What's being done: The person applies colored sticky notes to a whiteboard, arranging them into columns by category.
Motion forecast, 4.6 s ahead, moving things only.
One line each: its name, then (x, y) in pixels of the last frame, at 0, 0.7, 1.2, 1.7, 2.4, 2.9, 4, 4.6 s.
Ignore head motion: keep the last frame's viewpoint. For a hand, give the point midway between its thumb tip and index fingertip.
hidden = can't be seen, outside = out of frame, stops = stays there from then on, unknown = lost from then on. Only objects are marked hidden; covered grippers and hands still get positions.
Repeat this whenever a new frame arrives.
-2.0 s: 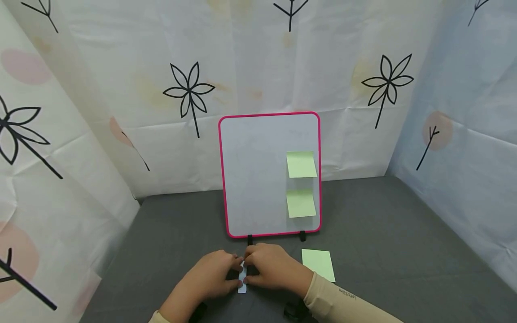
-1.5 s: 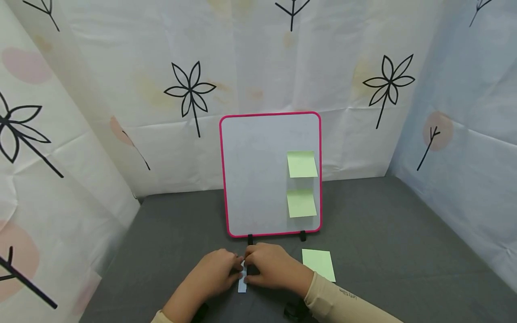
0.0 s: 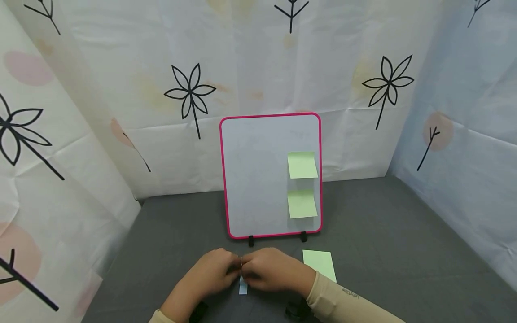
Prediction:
narrow light blue sticky note: (244, 275) (251, 266) (251, 265) (252, 263) (254, 254) (254, 250) (258, 237) (257, 230)
narrow light blue sticky note pad: (243, 280) (249, 277) (249, 274) stops
left hand: (238, 277) (242, 285) (244, 294) (246, 298) (244, 302) stops
right hand: (244, 282) (255, 264) (255, 263) (257, 261) (258, 250) (260, 244) (265, 237) (265, 231)

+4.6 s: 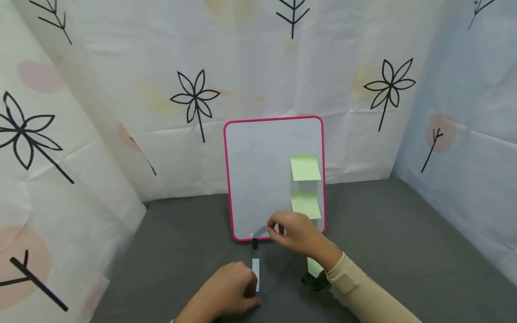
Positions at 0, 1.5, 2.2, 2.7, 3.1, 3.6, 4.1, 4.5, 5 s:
narrow light blue sticky note: (261, 231) (268, 163) (266, 164) (266, 166) (267, 167) (264, 170) stops
left hand: (251, 305) (250, 301) (251, 300) (251, 300) (252, 300) (252, 300) (252, 299) (254, 299) (260, 294)
right hand: (269, 232) (277, 165) (273, 168) (272, 170) (272, 171) (270, 180) (270, 184) (269, 184) (264, 188)

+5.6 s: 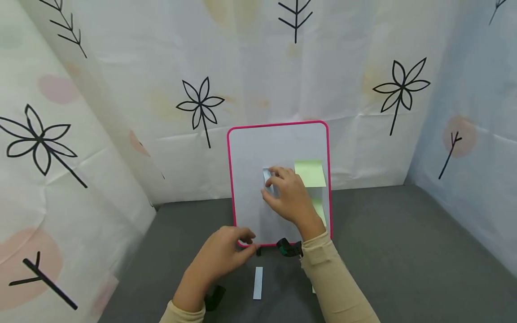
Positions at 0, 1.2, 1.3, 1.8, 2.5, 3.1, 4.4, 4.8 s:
left hand: (256, 247) (263, 180) stops
right hand: (264, 191) (270, 179) (271, 179) stops

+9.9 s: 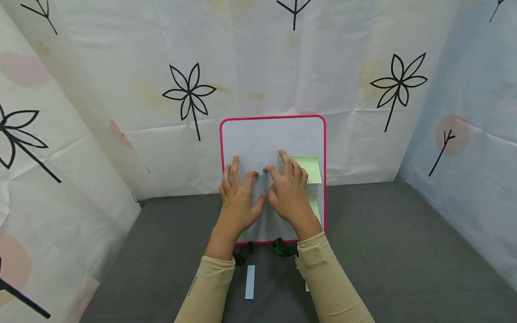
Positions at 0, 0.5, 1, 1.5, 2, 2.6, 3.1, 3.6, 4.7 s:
left hand: (260, 186) (262, 187) (261, 186) (261, 186) (262, 186) (260, 187) (257, 190) (256, 192) (248, 217)
right hand: (269, 178) (268, 179) (267, 177) (267, 176) (268, 177) (267, 177) (267, 179) (265, 182) (260, 211)

